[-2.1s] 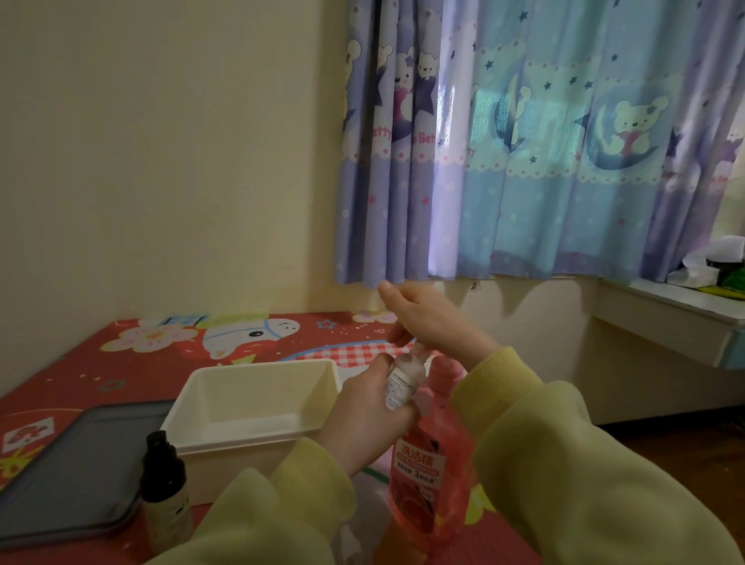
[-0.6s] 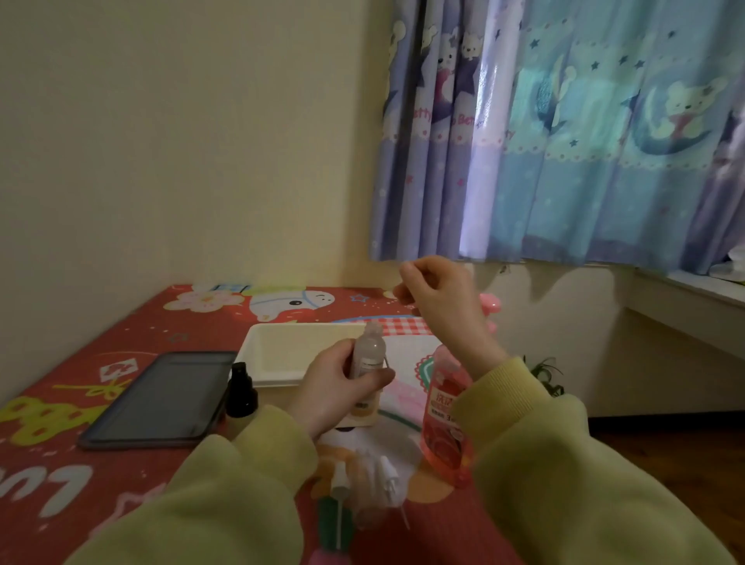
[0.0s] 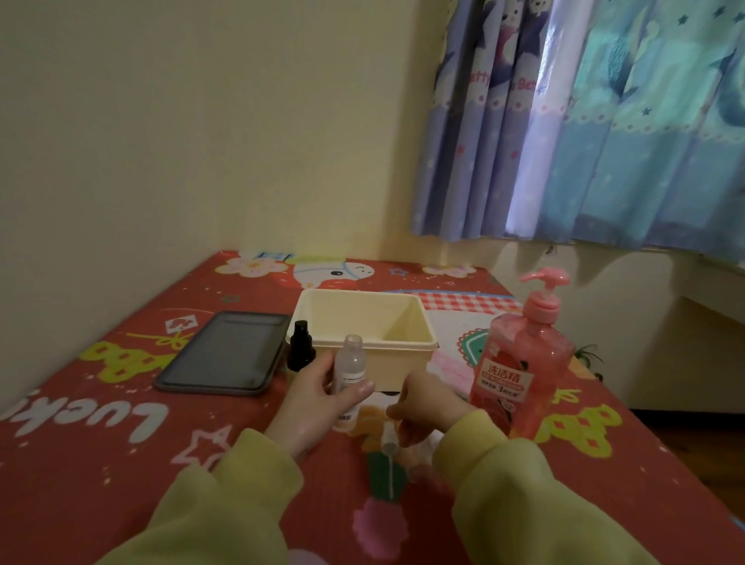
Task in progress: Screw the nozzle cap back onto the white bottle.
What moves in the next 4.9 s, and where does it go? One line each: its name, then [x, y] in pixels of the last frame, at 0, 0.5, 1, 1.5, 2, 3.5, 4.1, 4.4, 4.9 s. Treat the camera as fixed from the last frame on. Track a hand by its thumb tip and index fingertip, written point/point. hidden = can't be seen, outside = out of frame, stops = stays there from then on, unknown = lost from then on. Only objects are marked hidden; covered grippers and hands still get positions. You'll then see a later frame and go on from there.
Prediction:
white translucent spray bottle: [348, 382] [343, 386] [342, 378] [367, 315] [374, 301] stops
white spray nozzle cap with tube: [390, 439] [376, 441] [369, 407] [404, 236] [403, 159] [382, 239] stops
left hand: [373, 379]/[370, 359] [367, 383]/[361, 364] [365, 376]/[360, 360] [391, 305]/[388, 288] [398, 288]/[386, 267] [403, 292]/[390, 270] [405, 293]/[392, 271] [406, 296]/[391, 267] [406, 295]/[395, 273]
right hand: [391, 409]/[395, 408] [365, 438]/[377, 421] [359, 418]/[368, 414] [394, 242]/[400, 236] [393, 165]/[399, 155] [359, 248]/[375, 238] [371, 246]/[372, 225] [356, 257]/[374, 235] [371, 248]/[375, 222]

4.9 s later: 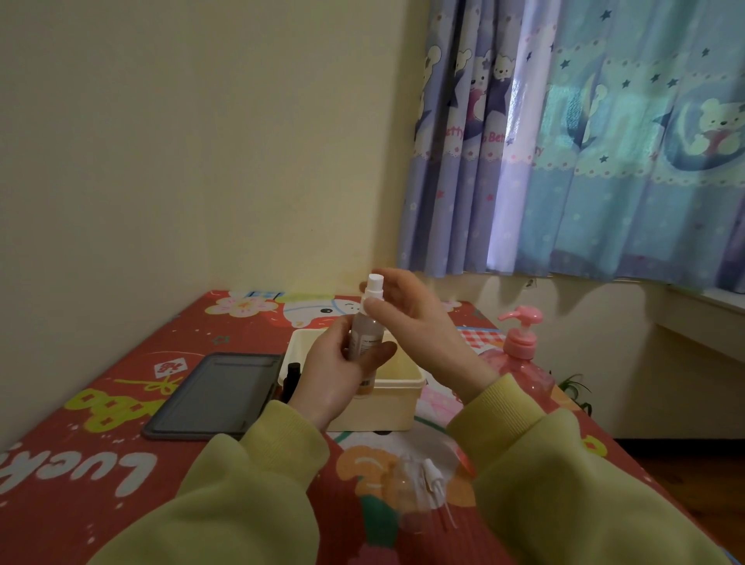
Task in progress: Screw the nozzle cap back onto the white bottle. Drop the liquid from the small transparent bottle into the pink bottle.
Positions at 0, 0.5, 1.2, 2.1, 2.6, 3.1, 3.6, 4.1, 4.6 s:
white translucent spray bottle: [365, 344] [365, 346] [364, 347] [347, 423] [338, 439] [340, 428] stops
white spray nozzle cap with tube: [374, 290] [372, 294] [371, 302] [351, 380] [341, 398] stops
small transparent bottle: [409, 493] [409, 493] [409, 493] [409, 493] [409, 493] [409, 493] [412, 468] [455, 374] [484, 344]
left hand: [394, 338]/[383, 317] [392, 342]/[382, 323] [392, 342]/[373, 314] [339, 427]/[344, 415] [343, 454]/[341, 450] [398, 464]/[387, 462] [423, 464]/[403, 461] [463, 392]/[437, 361] [486, 357]/[472, 325]
right hand: [361, 295]/[364, 271] [360, 300]/[357, 282] [354, 306]/[360, 300] [342, 394]/[344, 378] [333, 412]/[337, 391] [403, 431]/[410, 442] [413, 427]/[415, 439] [460, 360]/[457, 371] [509, 243]/[500, 255]

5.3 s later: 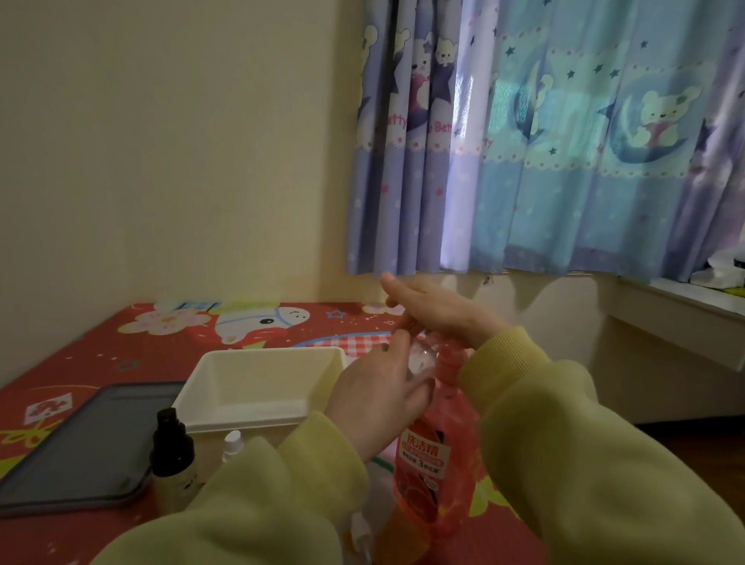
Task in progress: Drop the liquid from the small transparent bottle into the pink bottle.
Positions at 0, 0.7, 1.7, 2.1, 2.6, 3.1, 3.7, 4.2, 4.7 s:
left hand: [436, 362]/[419, 327] [434, 373]/[417, 349] [427, 371]/[421, 342] [428, 383]/[418, 355] [429, 387]/[417, 359] [431, 388]/[422, 357] [430, 389]/[414, 363] stops
right hand: [380, 272]/[382, 296] [384, 273]/[380, 296] [379, 261]/[391, 302] [372, 277]/[389, 319] [370, 287]/[384, 312] [377, 284]/[391, 307] [372, 285]/[395, 312] [370, 284]/[389, 310] [377, 281]/[391, 301]

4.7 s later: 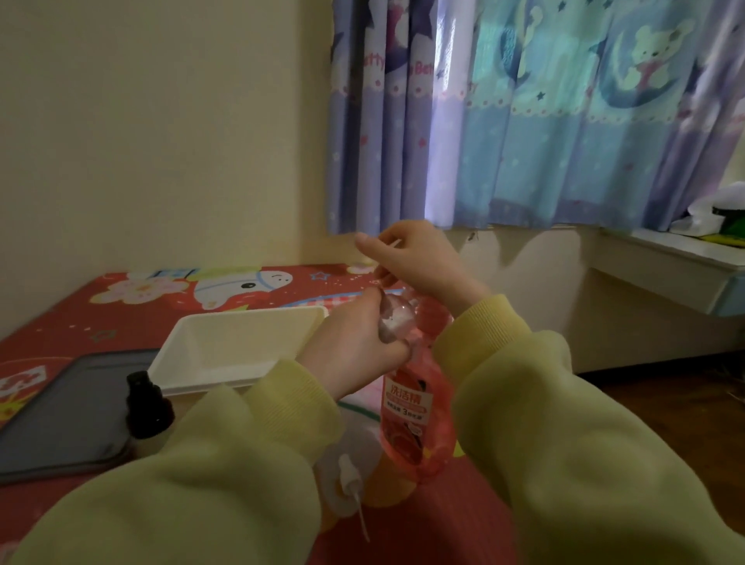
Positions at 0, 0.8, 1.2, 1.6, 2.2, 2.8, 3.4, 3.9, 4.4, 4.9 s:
left hand: [409, 338]/[396, 312] [408, 340]/[394, 317] [407, 328]/[397, 297] [407, 335]/[397, 307] [409, 339]/[396, 311] [404, 339]/[392, 314] [407, 340]/[395, 316] [411, 332]/[396, 310] [408, 327]/[396, 283] [407, 337]/[394, 307]
right hand: [354, 231]/[370, 254] [352, 243]/[369, 262] [355, 238]/[369, 254] [357, 250]/[374, 269] [353, 244]/[370, 264] [346, 250]/[366, 266] [345, 244]/[363, 264] [351, 235]/[364, 252] [352, 237]/[366, 255] [344, 252]/[365, 271]

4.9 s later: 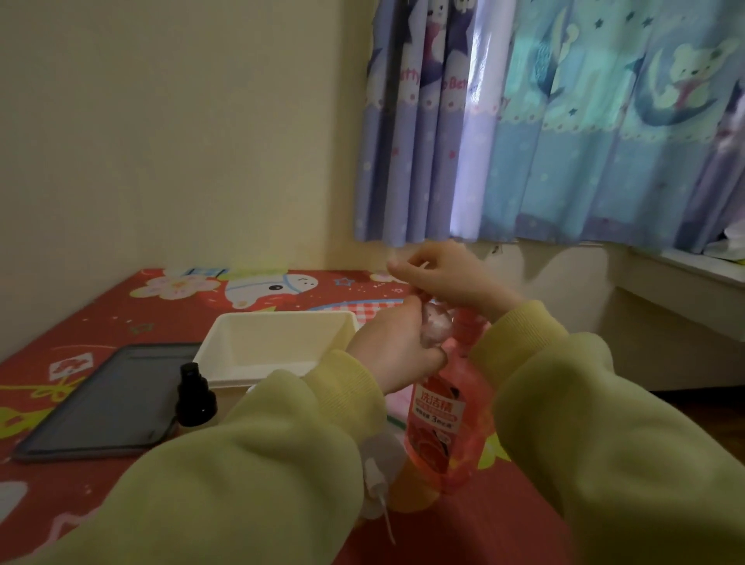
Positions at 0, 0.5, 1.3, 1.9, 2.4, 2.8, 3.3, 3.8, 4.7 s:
right hand: [384, 260]/[401, 278] [385, 250]/[401, 275] [385, 249]/[403, 275] [387, 244]/[405, 271] [384, 251]/[407, 281] [390, 238]/[406, 270] [390, 237]/[407, 265] [384, 237]/[398, 264] [396, 232]/[405, 264]

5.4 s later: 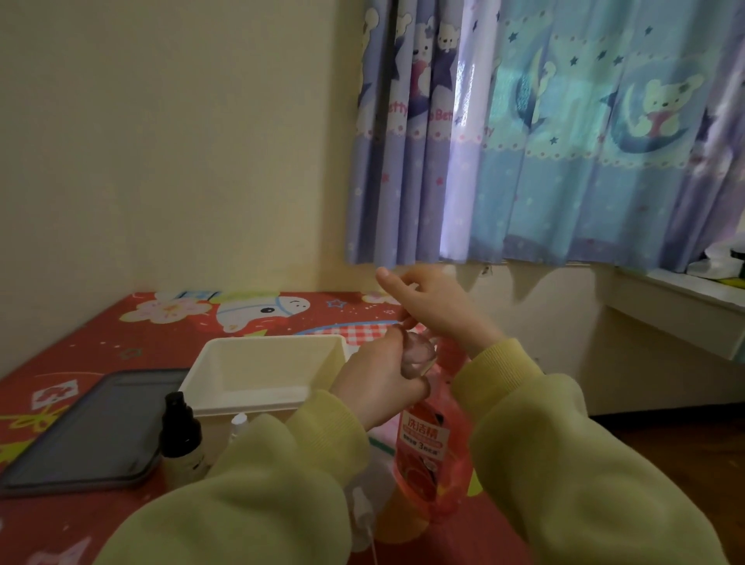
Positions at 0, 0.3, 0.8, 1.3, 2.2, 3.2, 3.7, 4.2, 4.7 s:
left hand: [425, 372]/[417, 346] [426, 366]/[417, 340] [425, 372]/[417, 346] [426, 373]/[421, 349] [423, 367]/[416, 333] [424, 377]/[418, 345] [422, 375]/[415, 344] [422, 371]/[413, 337] [439, 364]/[417, 322]

